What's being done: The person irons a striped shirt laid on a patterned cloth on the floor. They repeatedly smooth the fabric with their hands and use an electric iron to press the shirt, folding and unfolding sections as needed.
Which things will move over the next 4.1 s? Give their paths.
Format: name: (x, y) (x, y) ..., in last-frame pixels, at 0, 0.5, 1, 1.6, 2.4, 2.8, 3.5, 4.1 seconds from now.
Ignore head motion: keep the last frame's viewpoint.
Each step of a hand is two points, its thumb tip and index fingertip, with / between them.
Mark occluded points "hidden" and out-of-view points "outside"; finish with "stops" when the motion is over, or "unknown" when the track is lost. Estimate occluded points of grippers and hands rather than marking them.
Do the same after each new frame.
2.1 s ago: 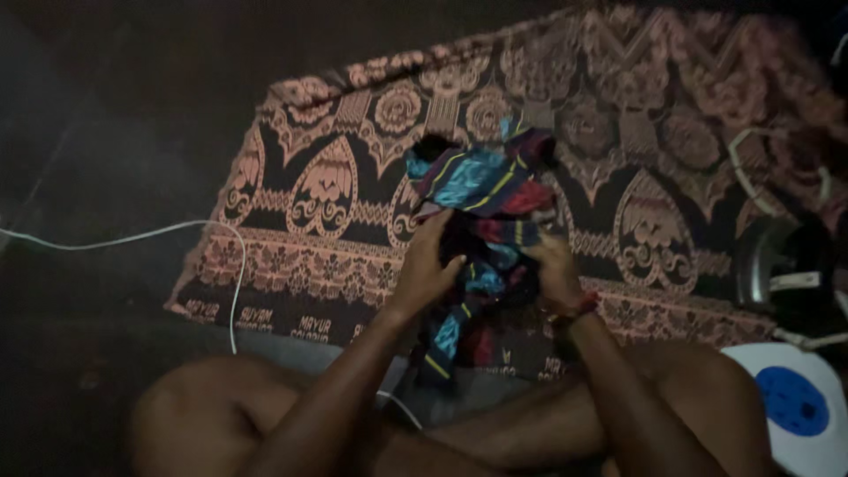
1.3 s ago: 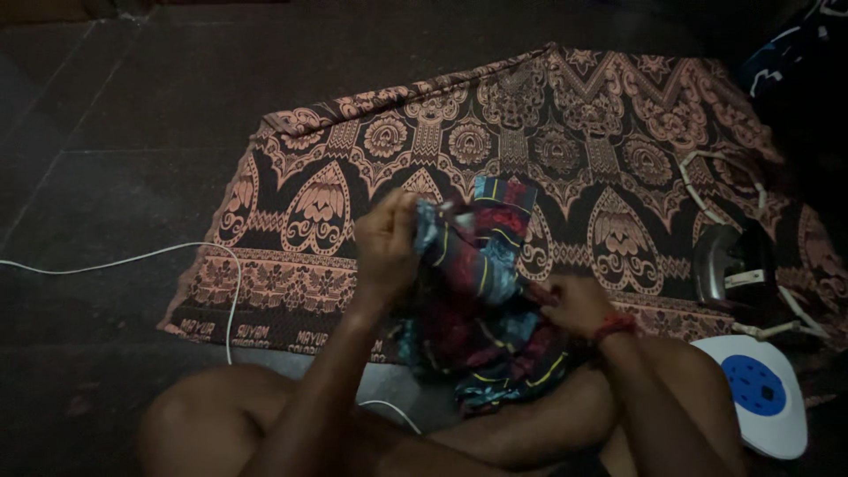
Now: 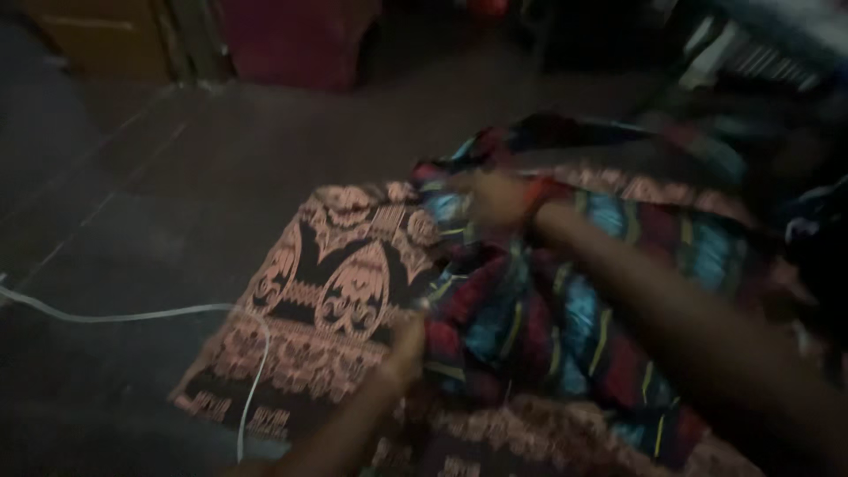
striped blue and red shirt: (570, 285) (523, 280) (542, 299) (530, 316) (516, 292) (523, 297) (520, 267) (538, 266)
left hand: (423, 305)/(437, 309) (460, 314)/(463, 323) (461, 312)/(469, 315) (391, 301)/(401, 315) (347, 341)/(332, 342) (387, 266)/(371, 249) (463, 188)/(442, 167) (433, 168)/(426, 170)
right hand: (465, 213)/(449, 181) (514, 402)/(518, 364) (528, 350)/(529, 344) (646, 351)/(641, 359) (679, 360)/(705, 361) (648, 290)/(663, 276) (630, 237)/(647, 229) (666, 215)/(683, 214)

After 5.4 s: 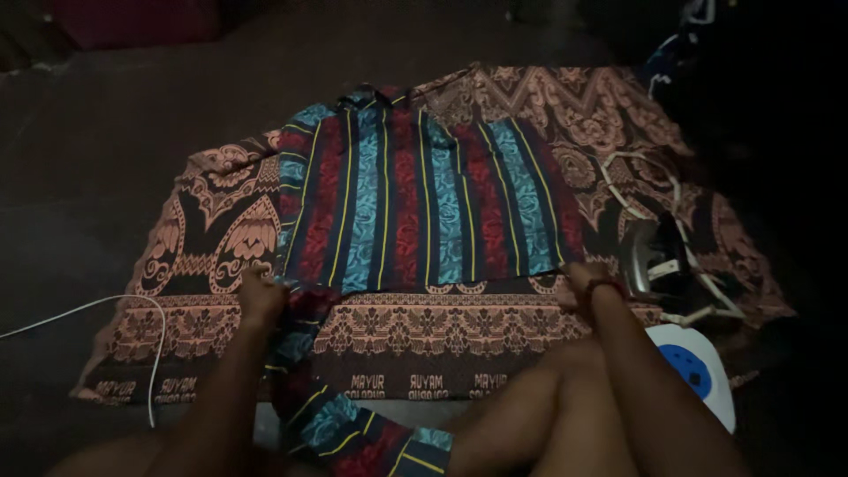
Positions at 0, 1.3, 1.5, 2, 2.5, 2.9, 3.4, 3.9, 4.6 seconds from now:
striped blue and red shirt: (424, 205) (420, 226) (439, 224) (435, 229) (436, 234) (425, 228) (462, 220) (443, 229) (422, 233)
left hand: (291, 282)/(269, 268) (296, 334)/(284, 346) (309, 309)/(303, 326) (300, 264)/(306, 269) (299, 261)/(306, 256) (342, 255)/(323, 214) (342, 247)/(313, 224) (292, 224)/(274, 209) (294, 366)/(286, 354)
right hand: (564, 263)/(570, 271) (569, 275)/(589, 273) (562, 278)/(581, 264) (369, 324)/(363, 293) (355, 327)/(353, 297) (354, 316)/(354, 275) (358, 305)/(365, 263) (359, 314)/(358, 277) (351, 340)/(357, 323)

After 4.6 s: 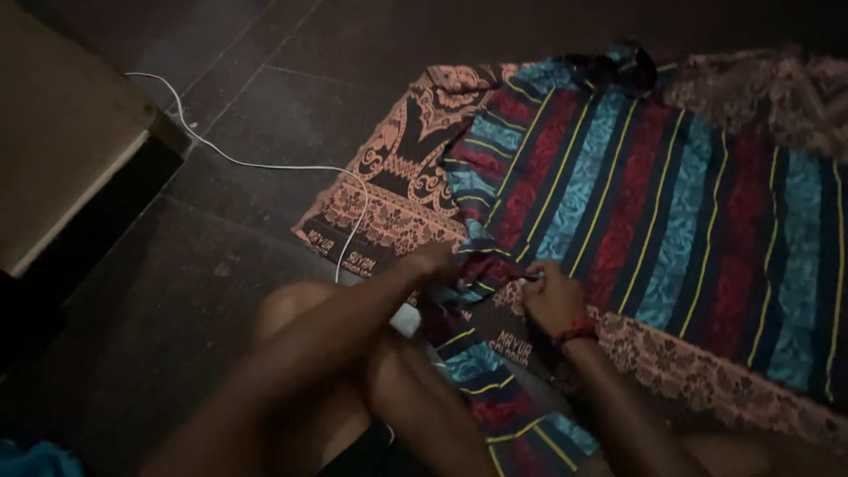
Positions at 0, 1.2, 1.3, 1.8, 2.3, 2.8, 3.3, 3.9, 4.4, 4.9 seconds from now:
striped blue and red shirt: (643, 212) (608, 208) (616, 199) (627, 206) (616, 209) (626, 219) stops
left hand: (455, 279)/(449, 265) (461, 190)/(456, 193) (458, 184)/(456, 187) (481, 209)/(454, 205) (453, 196)/(441, 192) (441, 213)/(435, 221) (431, 250)/(437, 263) (427, 264)/(421, 264) (449, 204)/(440, 173) (446, 191)/(431, 170)
right hand: (523, 283)/(533, 270) (820, 341)/(824, 355) (825, 373)/(824, 395) (824, 396)/(834, 422) (813, 396)/(832, 416) (819, 424)/outside (820, 387)/(843, 409) outside outside outside

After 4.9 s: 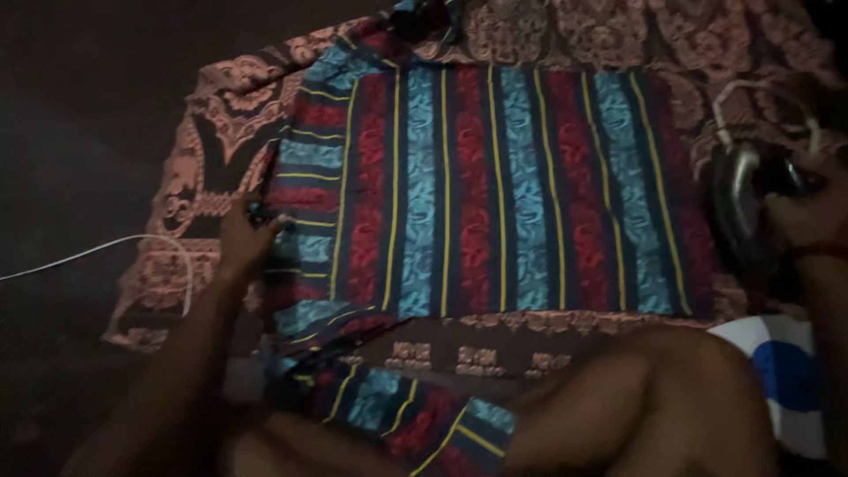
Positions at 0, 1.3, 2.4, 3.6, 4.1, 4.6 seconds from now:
striped blue and red shirt: (474, 199) (448, 202) (451, 196) stops
electric iron: (758, 209) (377, 232) (314, 250) (427, 235) (455, 252) (492, 261)
left hand: (285, 220)/(258, 201) (260, 227)/(255, 202) (259, 222)/(255, 204) (333, 233)/(309, 194) (334, 233)/(311, 196) (334, 227)/(314, 188)
right hand: (758, 196)/(787, 161) (350, 203)/(373, 193) (276, 244)/(285, 223) (409, 203)/(427, 198) (435, 217)/(458, 207) (468, 238)/(495, 229)

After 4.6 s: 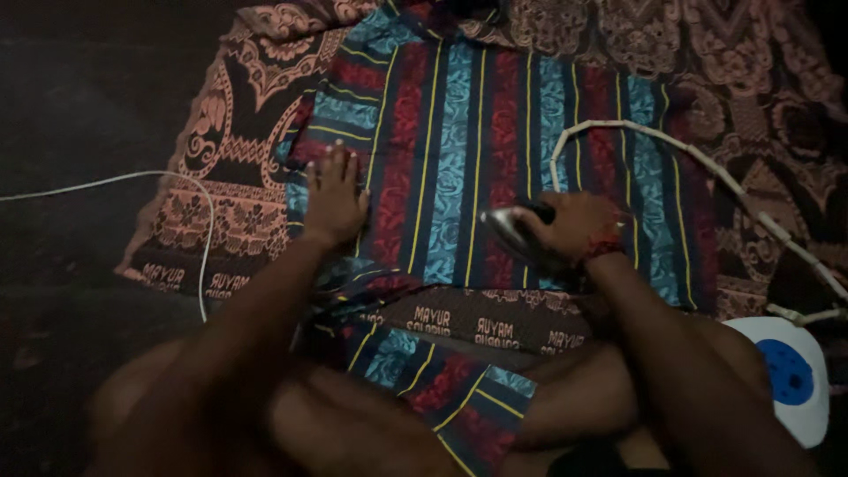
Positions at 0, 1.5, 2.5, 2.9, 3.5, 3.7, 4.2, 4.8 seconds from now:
electric iron: (530, 238) (631, 223) (670, 227) (639, 276) (650, 262) (618, 277) (649, 233) (624, 248)
left hand: (374, 188)/(357, 146) (454, 233)/(450, 187) (489, 213)/(458, 176) (489, 214)/(459, 176) (490, 213)/(461, 174) (489, 215)/(462, 174) (489, 212)/(461, 172) (482, 216)/(464, 171)
right hand: (515, 212)/(539, 207) (628, 177)/(655, 200) (666, 188)/(695, 201) (618, 254)/(662, 270) (638, 221)/(669, 246) (588, 259)/(612, 251) (643, 185)/(670, 205) (612, 225)/(634, 211)

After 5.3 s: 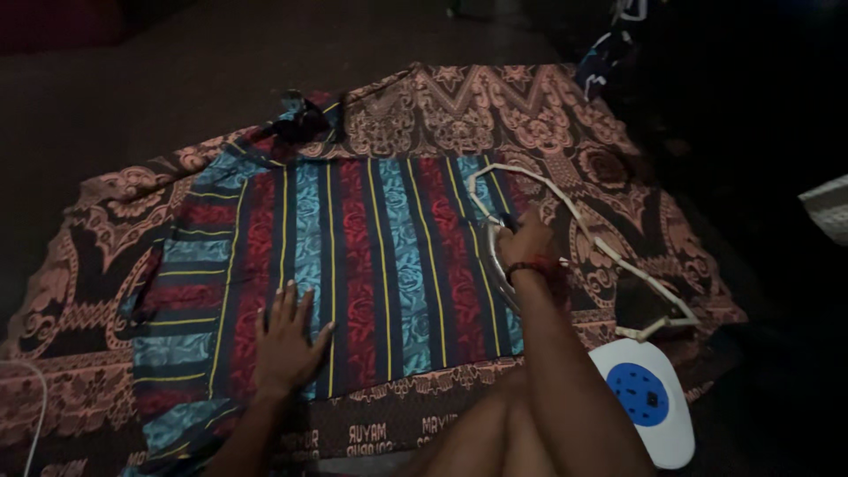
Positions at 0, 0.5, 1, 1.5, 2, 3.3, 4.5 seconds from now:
electric iron: (510, 262) (539, 271) (512, 317) (496, 344) (497, 336) (536, 256) (490, 258)
right hand: (505, 231)/(525, 223) (537, 237)/(552, 229) (488, 279)/(522, 288) (480, 341)/(502, 326) (478, 328)/(496, 313) (528, 219)/(560, 234) (469, 223)/(500, 233)

